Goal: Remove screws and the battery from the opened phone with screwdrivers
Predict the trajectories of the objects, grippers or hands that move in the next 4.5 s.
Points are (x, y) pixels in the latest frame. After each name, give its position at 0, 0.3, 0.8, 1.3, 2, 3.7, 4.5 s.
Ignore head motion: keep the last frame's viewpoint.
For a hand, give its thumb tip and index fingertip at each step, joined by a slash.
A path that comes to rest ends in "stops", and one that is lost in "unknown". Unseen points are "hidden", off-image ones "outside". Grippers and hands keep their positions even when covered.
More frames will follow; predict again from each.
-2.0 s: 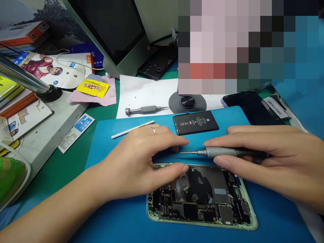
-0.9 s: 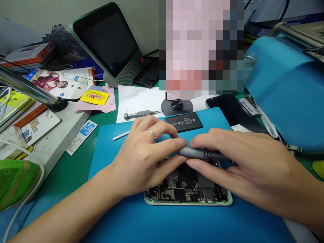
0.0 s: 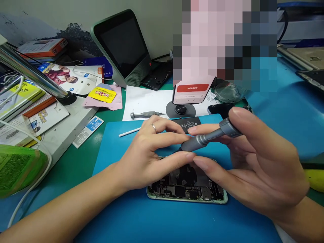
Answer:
grey precision screwdriver: (201, 140) (201, 145) (255, 150) (233, 174) (226, 178) hidden hidden
left hand: (193, 152)/(194, 144) (197, 163)/(195, 156) (184, 189)/(189, 148) (177, 196)/(187, 164) (178, 194)/(186, 165) (178, 198)/(186, 166) (178, 198)/(186, 166)
right hand: (200, 158)/(238, 113) (198, 153)/(236, 103) (237, 152)/(269, 101) (226, 177)/(243, 140) (219, 182)/(233, 145) unknown

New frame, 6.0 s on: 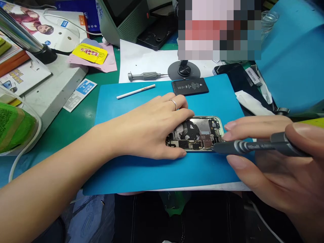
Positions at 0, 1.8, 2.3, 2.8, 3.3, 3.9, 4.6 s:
grey precision screwdriver: (243, 146) hidden (253, 67) (256, 71) (261, 69) (267, 67) (271, 72)
left hand: (183, 150)/(190, 122) (184, 151)/(191, 120) (185, 153)/(195, 120) (186, 152)/(195, 119) (184, 151)/(194, 119) (181, 145)/(191, 116) (151, 70)/(149, 69)

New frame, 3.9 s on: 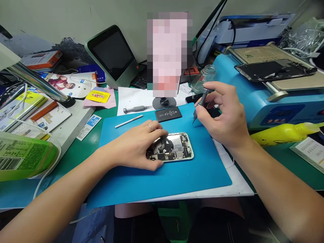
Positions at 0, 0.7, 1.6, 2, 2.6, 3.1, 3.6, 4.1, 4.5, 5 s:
grey precision screwdriver: (200, 105) (209, 105) (202, 104) (197, 112) (190, 118) (201, 110) (202, 111) (204, 117) stops
left hand: (161, 160)/(168, 136) (135, 109)/(135, 107) (134, 111)/(136, 111) (134, 108)/(137, 106) (138, 108)/(139, 107) stops
right hand: (197, 107)/(201, 86) (204, 106)/(206, 87) (203, 107)/(197, 93) (193, 115)/(187, 104) (189, 120)/(184, 111) (200, 111)/(196, 103) (204, 107)/(198, 103) (206, 143)/(197, 139) (228, 175)/(213, 155) (209, 167)/(206, 156)

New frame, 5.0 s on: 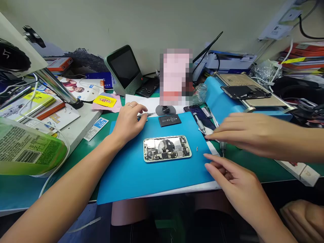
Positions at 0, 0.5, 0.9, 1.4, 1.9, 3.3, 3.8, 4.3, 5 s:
small metal phone bracket: (197, 148) (196, 152) (195, 155) (194, 160) (187, 162) hidden hidden hidden hidden
left hand: (144, 113)/(146, 113) (147, 115)/(150, 117) (152, 118)/(155, 119) (180, 156)/(180, 151) (189, 170)/(188, 159) (194, 178)/(196, 172) (187, 175)/(190, 176) (190, 167)/(189, 164) (183, 154)/(181, 156)
right hand: (206, 163)/(202, 156) (198, 148)/(195, 145) (200, 146)/(197, 148) (194, 154)/(194, 165) (184, 158)/(192, 176) (186, 167)/(184, 183) unknown

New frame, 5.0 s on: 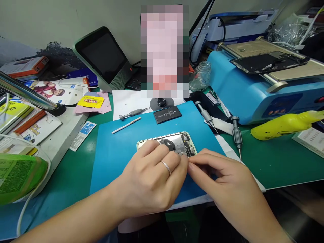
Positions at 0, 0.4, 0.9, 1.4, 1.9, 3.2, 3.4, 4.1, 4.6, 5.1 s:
small metal phone bracket: hidden hidden (187, 160) (187, 158) (188, 157) (190, 153) (188, 153) (188, 155) (188, 154) (184, 155)
left hand: (184, 161)/(183, 163) (185, 159)/(182, 159) (189, 158)/(183, 158) (189, 156)/(184, 157) (186, 156)/(185, 155) (189, 152)/(189, 155) (187, 152)/(187, 156) (187, 153)/(188, 154) (187, 156)/(186, 154) (184, 156)/(183, 154)
right hand: (186, 159)/(182, 167) (184, 158)/(183, 167) (182, 154)/(186, 163) (183, 152)/(186, 163) (188, 149)/(192, 165) (202, 157)/(194, 154) (200, 156)/(190, 152) (202, 158)/(192, 152) (201, 159)/(192, 154) (192, 153)/(188, 158)

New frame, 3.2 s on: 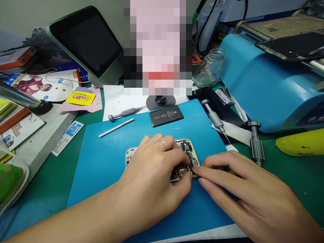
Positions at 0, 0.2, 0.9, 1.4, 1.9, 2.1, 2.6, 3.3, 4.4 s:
small metal phone bracket: (190, 168) (187, 168) (188, 170) (188, 169) (183, 170) (184, 170) (186, 170) (188, 170) (196, 173)
left hand: (189, 166)/(189, 169) (187, 166)/(187, 171) (187, 168)/(188, 168) (186, 172)/(185, 168) (183, 172)/(182, 168) (182, 174)/(181, 166) (182, 173)/(180, 166) (183, 171)/(182, 169) (195, 190)/(192, 191)
right hand: (206, 176)/(195, 171) (204, 176)/(190, 168) (206, 176)/(192, 168) (204, 177)/(193, 170) (193, 171)/(187, 175) (194, 173)/(186, 174) (197, 174)/(188, 170) (198, 176)/(191, 172) unknown

